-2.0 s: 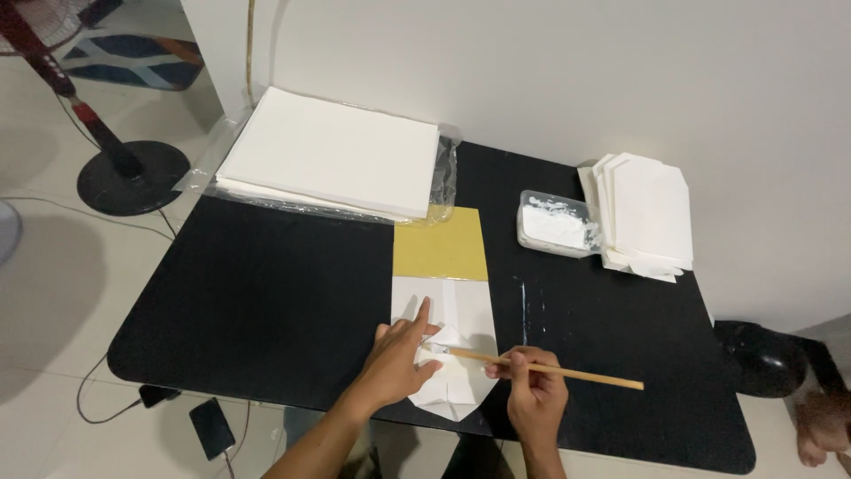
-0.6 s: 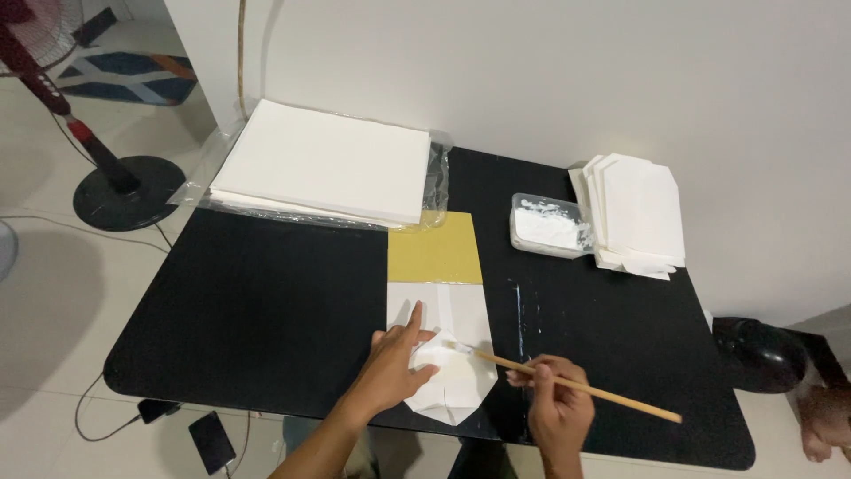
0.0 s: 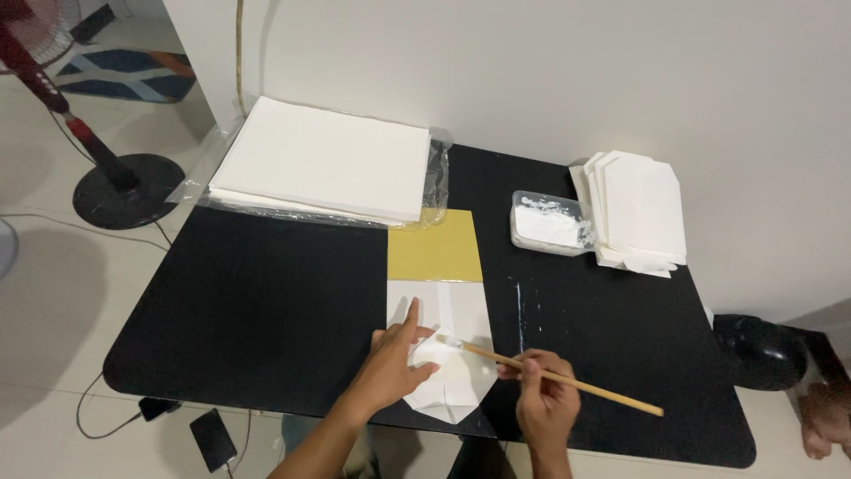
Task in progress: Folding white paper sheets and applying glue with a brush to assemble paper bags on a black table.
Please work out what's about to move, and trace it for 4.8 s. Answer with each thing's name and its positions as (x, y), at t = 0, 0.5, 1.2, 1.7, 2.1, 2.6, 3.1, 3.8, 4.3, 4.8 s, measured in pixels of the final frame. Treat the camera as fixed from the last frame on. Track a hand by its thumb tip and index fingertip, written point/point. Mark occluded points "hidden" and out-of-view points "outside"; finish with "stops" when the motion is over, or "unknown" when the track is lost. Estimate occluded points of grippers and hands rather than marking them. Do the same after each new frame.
right hand: (528, 363)/(527, 366) (530, 361)/(529, 362) (529, 367)/(526, 370) (523, 363)/(517, 369) (522, 359)/(517, 363) (519, 351)/(511, 363) (535, 354)/(525, 363) (538, 362)/(531, 367) (520, 358)/(506, 373) (537, 361)/(533, 360)

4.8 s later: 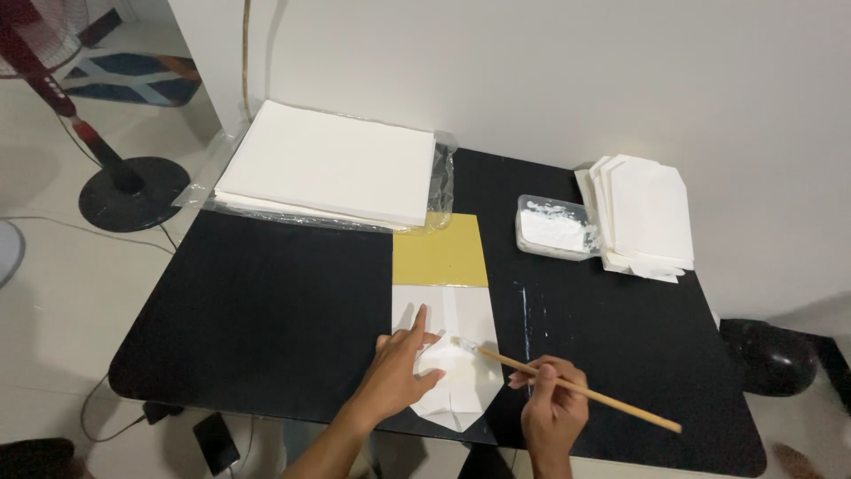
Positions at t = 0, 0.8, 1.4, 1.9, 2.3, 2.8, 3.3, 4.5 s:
wooden-handled glue brush: (562, 383) (597, 262) (570, 265) stops
left hand: (444, 374)/(425, 306) (438, 367)/(423, 305) (433, 361)/(424, 308) (433, 366)/(425, 310) (430, 368)/(424, 310) (425, 405)/(443, 374) (449, 448)/(448, 378) (442, 432)/(447, 404)
right hand: (545, 367)/(541, 367) (586, 251)/(587, 248) (554, 262)/(572, 243) (472, 371)/(473, 336) (472, 368)/(455, 349) (477, 384)/(453, 377) (484, 398)/(445, 380) (549, 343)/(591, 311)

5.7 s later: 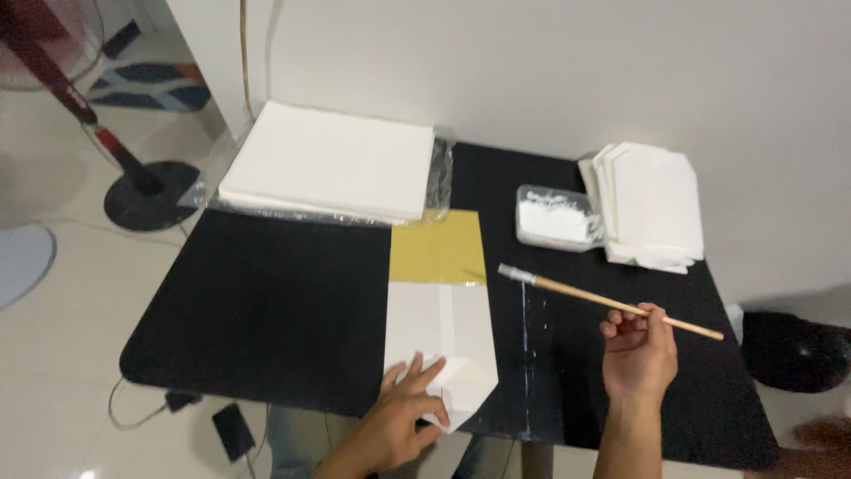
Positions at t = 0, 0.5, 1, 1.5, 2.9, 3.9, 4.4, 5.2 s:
wooden-handled glue brush: (610, 302) (575, 376) (543, 380) (551, 374) (536, 367) (543, 373) (554, 373) (581, 378)
left hand: (439, 432)/(437, 432) (442, 439)/(431, 413) (446, 436)/(437, 360) stops
right hand: (659, 308)/(644, 310) (603, 358)/(600, 364) (559, 360)/(558, 361) (556, 358)/(557, 345) (535, 360)/(525, 358) (537, 365)/(528, 363) (552, 365)/(541, 364) (570, 374)/(561, 379)

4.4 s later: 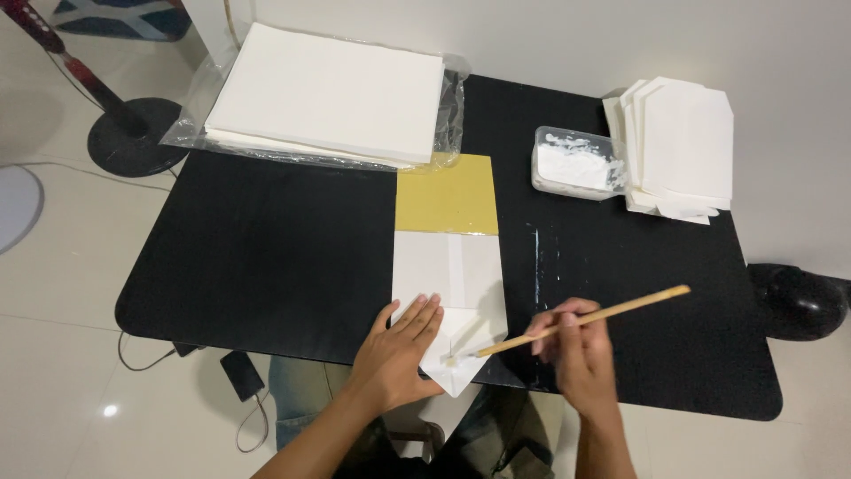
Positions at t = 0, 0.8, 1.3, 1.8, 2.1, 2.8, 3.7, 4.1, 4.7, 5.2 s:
wooden-handled glue brush: (569, 323) (598, 329) (552, 337) (550, 336) (574, 337) (574, 342) (579, 352) (579, 344) (540, 335) (598, 344)
right hand: (568, 316)/(556, 314) (588, 325)/(578, 330) (548, 324)/(545, 335) (546, 325)/(540, 334) (569, 326)/(563, 335) (575, 331)/(564, 341) (577, 341)/(567, 354) (574, 334)/(563, 344) (535, 325)/(531, 335) (594, 329)/(586, 342)

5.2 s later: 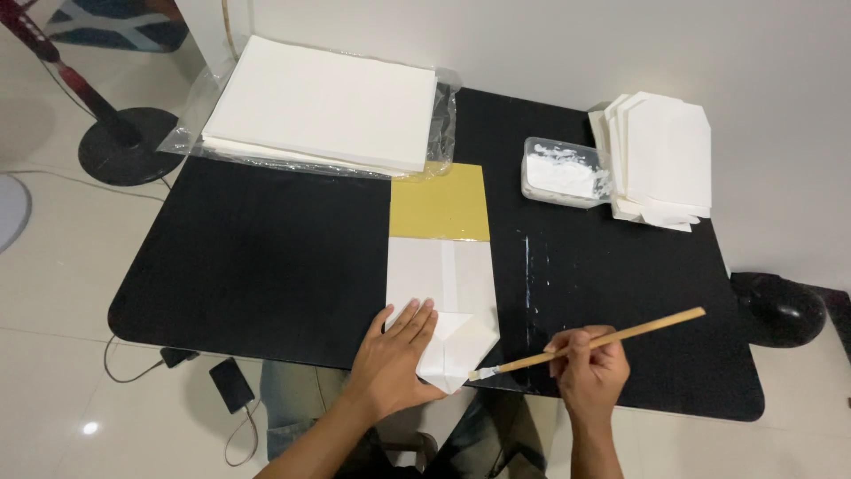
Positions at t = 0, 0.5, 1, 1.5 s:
wooden-handled glue brush: (586, 345) (568, 340) (541, 338) (543, 339)
right hand: (582, 330)/(575, 343) (560, 329)/(553, 340) (532, 328)/(528, 338) (538, 331)/(529, 340)

